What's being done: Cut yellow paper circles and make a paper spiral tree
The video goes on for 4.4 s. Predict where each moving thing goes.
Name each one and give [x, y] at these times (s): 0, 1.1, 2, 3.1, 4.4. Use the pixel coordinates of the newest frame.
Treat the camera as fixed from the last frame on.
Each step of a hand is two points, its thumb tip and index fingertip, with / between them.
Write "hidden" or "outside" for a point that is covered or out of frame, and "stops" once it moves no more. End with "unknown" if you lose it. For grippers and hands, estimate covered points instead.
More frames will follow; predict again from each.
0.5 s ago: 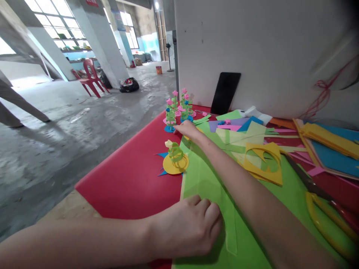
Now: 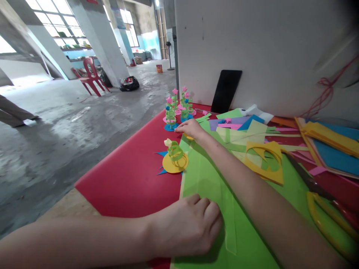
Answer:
left hand: [213, 221]/[211, 218] [213, 221]/[210, 221] [212, 219]/[210, 217] [214, 229]/[220, 222] [183, 190]/[178, 183]
right hand: [173, 128]/[175, 129] [172, 129]/[172, 133] [206, 156]/[208, 161] [209, 204]/[198, 208] [212, 190]/[206, 191]

